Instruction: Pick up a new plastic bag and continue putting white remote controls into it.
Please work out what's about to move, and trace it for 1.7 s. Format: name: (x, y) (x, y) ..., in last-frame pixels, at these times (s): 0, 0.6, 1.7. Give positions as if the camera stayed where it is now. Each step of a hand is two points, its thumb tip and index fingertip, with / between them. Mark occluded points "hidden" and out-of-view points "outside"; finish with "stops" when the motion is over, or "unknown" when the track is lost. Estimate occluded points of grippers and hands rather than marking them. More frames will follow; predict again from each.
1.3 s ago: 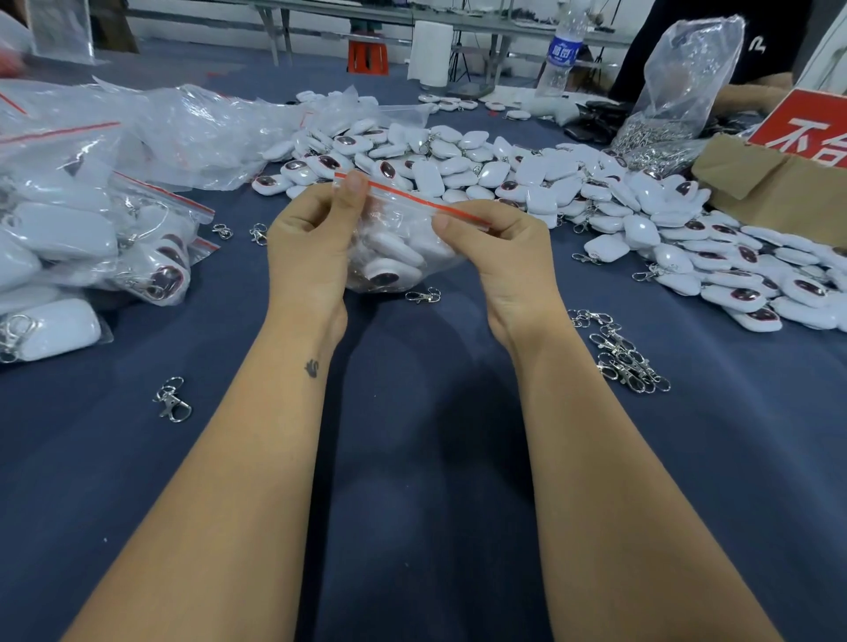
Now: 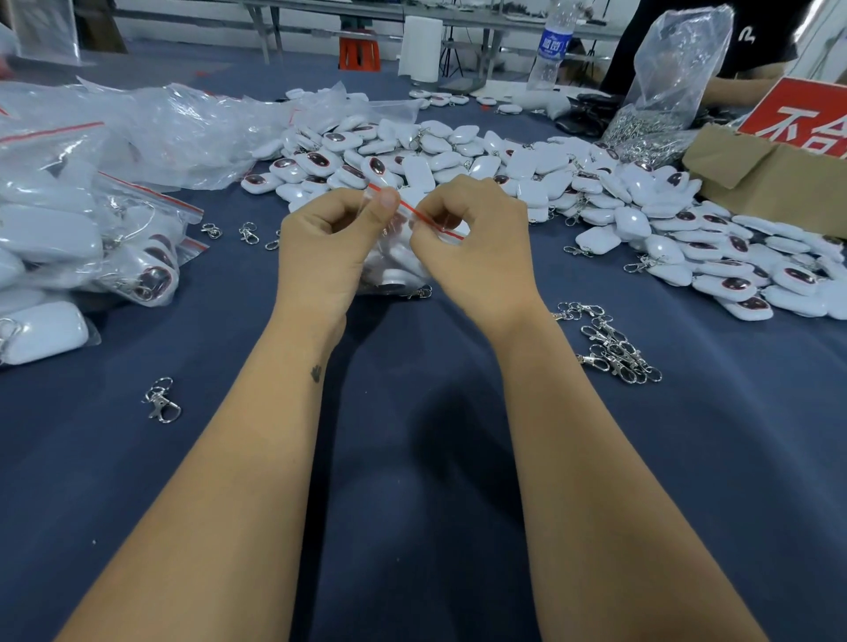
clear zip bag of white remote controls: (397, 246) (399, 247) (406, 225)
left hand: (392, 191)/(394, 215) (393, 210)/(393, 205) (417, 234)/(418, 252)
right hand: (416, 220)/(414, 224) (414, 221)/(411, 223) (433, 184)/(417, 163)

